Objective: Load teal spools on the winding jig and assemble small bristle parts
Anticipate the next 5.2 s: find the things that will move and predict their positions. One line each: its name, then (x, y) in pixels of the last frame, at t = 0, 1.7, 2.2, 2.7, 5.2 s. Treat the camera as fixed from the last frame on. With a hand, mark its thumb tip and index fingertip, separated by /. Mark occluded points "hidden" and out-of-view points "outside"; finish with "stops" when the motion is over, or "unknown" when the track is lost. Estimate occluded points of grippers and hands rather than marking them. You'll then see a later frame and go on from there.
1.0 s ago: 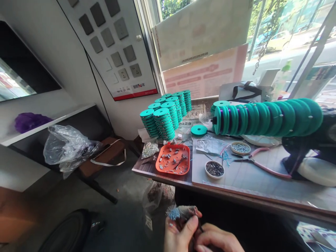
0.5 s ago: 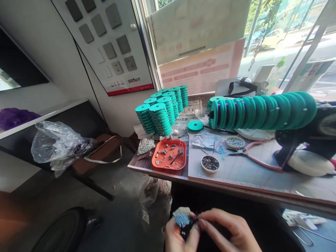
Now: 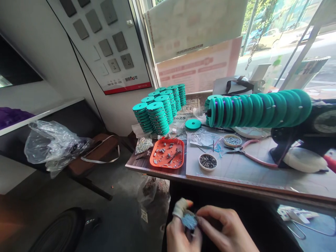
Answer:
left hand: (200, 227)/(192, 205) (195, 218)/(189, 223) (194, 218)/(189, 222) (195, 218)/(192, 224) (158, 158)/(156, 150)

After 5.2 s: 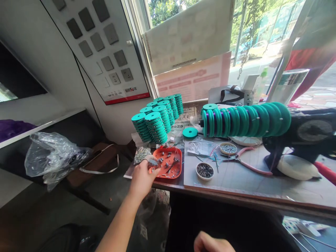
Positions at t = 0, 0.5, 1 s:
left hand: (156, 168)/(154, 160) (185, 218)/(184, 211) (186, 229)/(188, 229)

